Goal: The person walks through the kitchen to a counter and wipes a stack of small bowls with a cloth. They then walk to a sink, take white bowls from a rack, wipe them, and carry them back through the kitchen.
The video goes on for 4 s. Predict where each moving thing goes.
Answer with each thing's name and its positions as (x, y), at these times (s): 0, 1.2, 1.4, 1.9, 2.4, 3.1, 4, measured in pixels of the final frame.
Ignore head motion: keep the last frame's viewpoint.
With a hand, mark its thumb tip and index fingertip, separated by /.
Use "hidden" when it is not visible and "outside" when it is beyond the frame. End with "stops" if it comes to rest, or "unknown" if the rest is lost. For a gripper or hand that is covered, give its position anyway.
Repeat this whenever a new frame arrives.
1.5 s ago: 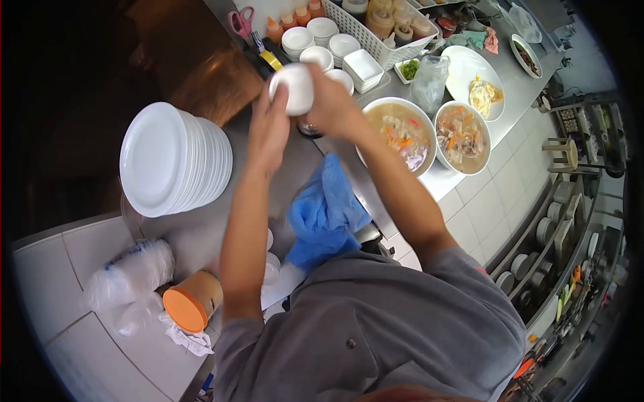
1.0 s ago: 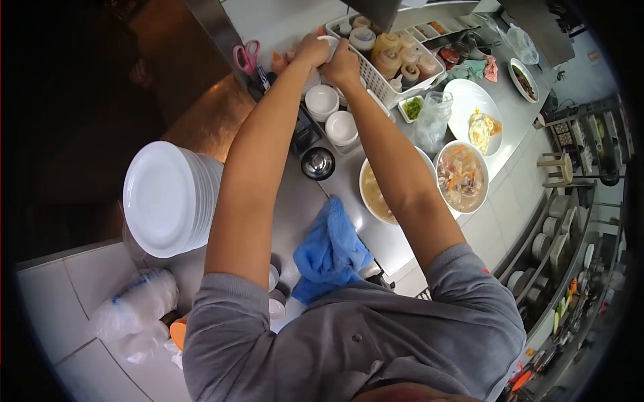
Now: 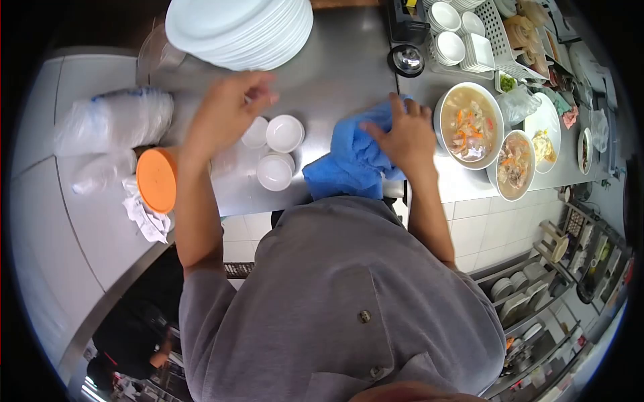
blue cloth: (354, 156) (337, 152) (350, 129) (361, 135) (372, 140) (333, 131) (371, 122)
small white sauce dish: (285, 133) (330, 90) (331, 102) (335, 102) (313, 97) (285, 91) (281, 103)
small white sauce dish: hidden hidden hidden hidden (329, 104) (329, 104) (346, 119)
left hand: (275, 102)/(271, 80) (316, 102)/(324, 78) (324, 106)/(329, 82) (333, 120)/(336, 114) (354, 139)/(360, 134) (283, 108)/(290, 91) (337, 108)/(334, 104)
right hand: (378, 116)/(398, 97) (336, 119)/(327, 108) (359, 111)/(359, 90) (395, 121)/(397, 105) (375, 120)/(379, 102) (320, 124)/(319, 109) (373, 116)/(378, 98)

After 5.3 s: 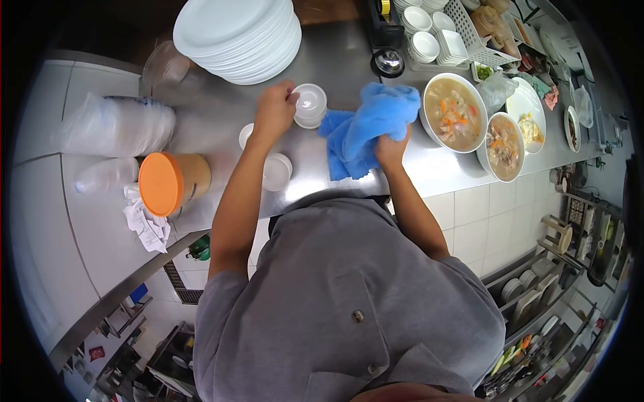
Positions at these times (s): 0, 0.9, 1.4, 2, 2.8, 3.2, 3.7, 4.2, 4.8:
blue cloth: (366, 129) (342, 124) (378, 123) (309, 115) (376, 110) (371, 112) (337, 127) (372, 108) (356, 115)
small white sauce dish: (309, 99) (280, 96) hidden hidden hidden hidden hidden hidden hidden
small white sauce dish: hidden hidden (308, 110) (272, 91) (276, 94) (278, 95) hidden hidden hidden
small white sauce dish: hidden hidden hidden hidden (310, 112) (343, 107) (276, 92) stops
small white sauce dish: hidden hidden hidden hidden hidden hidden hidden (305, 125) (329, 115)
left hand: (300, 99)/(297, 97) (270, 99)/(254, 96) (307, 98)/(306, 91) (262, 90)/(257, 90) (306, 101)/(306, 94) (330, 94)/(326, 92) (264, 89)/(257, 90) (282, 86)/(278, 80) (324, 104)/(321, 100)
right hand: (373, 122)/(376, 110) (308, 126)/(303, 117) (374, 128)/(385, 104) (315, 118)/(322, 95) (374, 98)/(377, 92) (374, 98)/(370, 93) (304, 137)/(301, 120) (370, 102)/(370, 96) (349, 94)/(344, 95)

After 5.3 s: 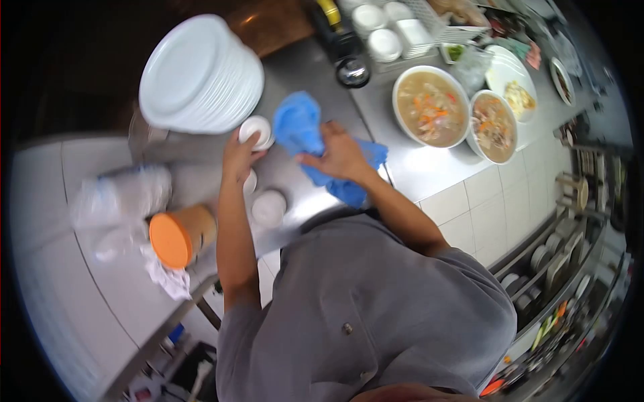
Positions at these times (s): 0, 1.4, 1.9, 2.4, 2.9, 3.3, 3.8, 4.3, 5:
blue cloth: (314, 141) (330, 124) (302, 132) (273, 153) (262, 163) (285, 147) (315, 138) (273, 216) (291, 162)
small white sauce dish: (249, 181) (249, 181) (249, 181) (249, 181) (249, 181) (249, 181) (288, 130) (272, 131) (272, 131)
small white sauce dish: (256, 132) outside outside outside outside outside hidden hidden hidden
small white sauce dish: (268, 208) (268, 208) (268, 208) (268, 208) (268, 208) (268, 208) (268, 208) (267, 199) (267, 187)
left hand: (259, 131)/(256, 125) outside (290, 20)/(287, 23) (236, 195)/(235, 194) (219, 171)/(233, 170) (238, 153)/(249, 157) (281, 134)/(279, 136) (241, 194)/(236, 185) (250, 188)/(258, 186)
right hand: (304, 145)/(317, 127) (347, 106)/(346, 95) (313, 132)/(315, 115) (271, 144)/(260, 135) (255, 179)/(248, 177) (267, 139)/(264, 128) (292, 114)/(305, 118) (279, 232)/(262, 222) (285, 159)/(281, 153)

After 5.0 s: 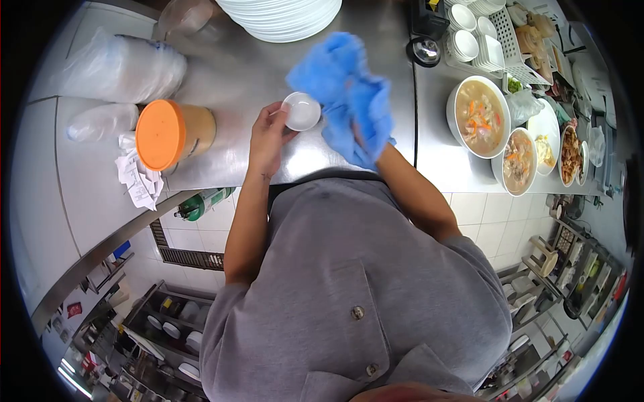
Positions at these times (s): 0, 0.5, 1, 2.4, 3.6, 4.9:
blue cloth: (344, 95) (383, 105) (395, 103) (373, 111) (361, 118) (302, 114)
small white sauce dish: (300, 112) (325, 111) (332, 56) (333, 56) (333, 56) hidden
small white sauce dish: hidden hidden (305, 110) (297, 106) (314, 106) (329, 56)
left hand: (282, 105)/(287, 108) (306, 106)/(301, 110) (318, 48)/(311, 51) (279, 98)/(276, 97) (298, 99)/(296, 97) (273, 102)/(279, 104)
right hand: (335, 91)/(332, 84) (394, 94)/(392, 85) (380, 96)/(385, 88) (377, 89)/(377, 77) (344, 107)/(345, 95) (299, 131)/(295, 126)

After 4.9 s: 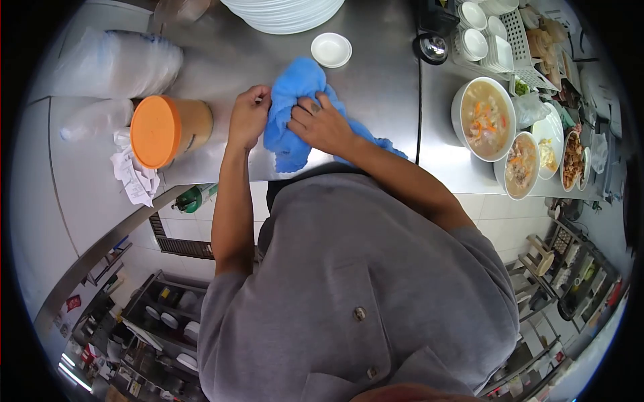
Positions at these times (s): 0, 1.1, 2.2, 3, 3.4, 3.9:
blue cloth: (302, 111) (364, 109) (368, 137) (336, 111) (335, 124) (327, 107)
small white sauce dish: hidden (301, 102) (353, 104) (331, 49) stops
left hand: (272, 97)/(278, 99) (284, 99)/(279, 99) (343, 97)/(337, 94) (273, 102)/(272, 101) (276, 101)/(276, 98) (276, 105)/(279, 101)
right hand: (299, 128)/(295, 122) (390, 79)/(365, 74) (373, 100)/(368, 126) (305, 133)/(300, 121) (305, 115)/(304, 101) (308, 129)/(301, 122)

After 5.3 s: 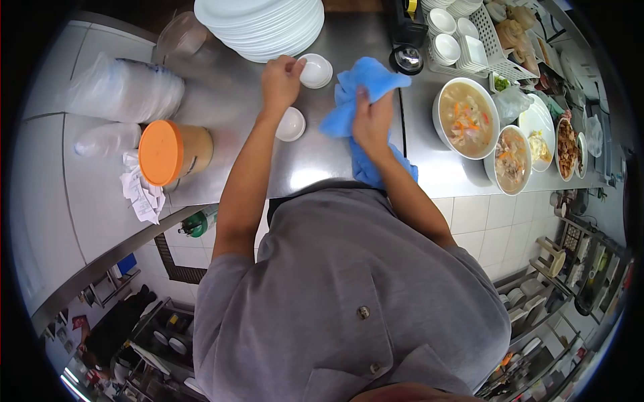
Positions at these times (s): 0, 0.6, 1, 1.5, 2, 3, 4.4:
blue cloth: (360, 111) (330, 123) (345, 116) (358, 110) (326, 124) (361, 118) (355, 133)
small white sauce dish: (290, 124) (279, 117) (286, 115) (316, 67) (315, 66) (315, 66) hidden
small white sauce dish: hidden hidden hidden (286, 123) (297, 109) (320, 82) (314, 70)
left hand: (302, 60)/(293, 63) (273, 116)/(272, 112) (273, 115)/(272, 111) (303, 62)/(299, 60) (275, 120)/(277, 115) (304, 77)/(301, 78) (267, 123)/(270, 127)
right hand: (359, 88)/(366, 74) (299, 140)/(290, 132) (319, 108)/(322, 95) (364, 77)/(361, 79) (299, 138)/(282, 129) (361, 79)/(363, 77) (281, 126)/(284, 119)

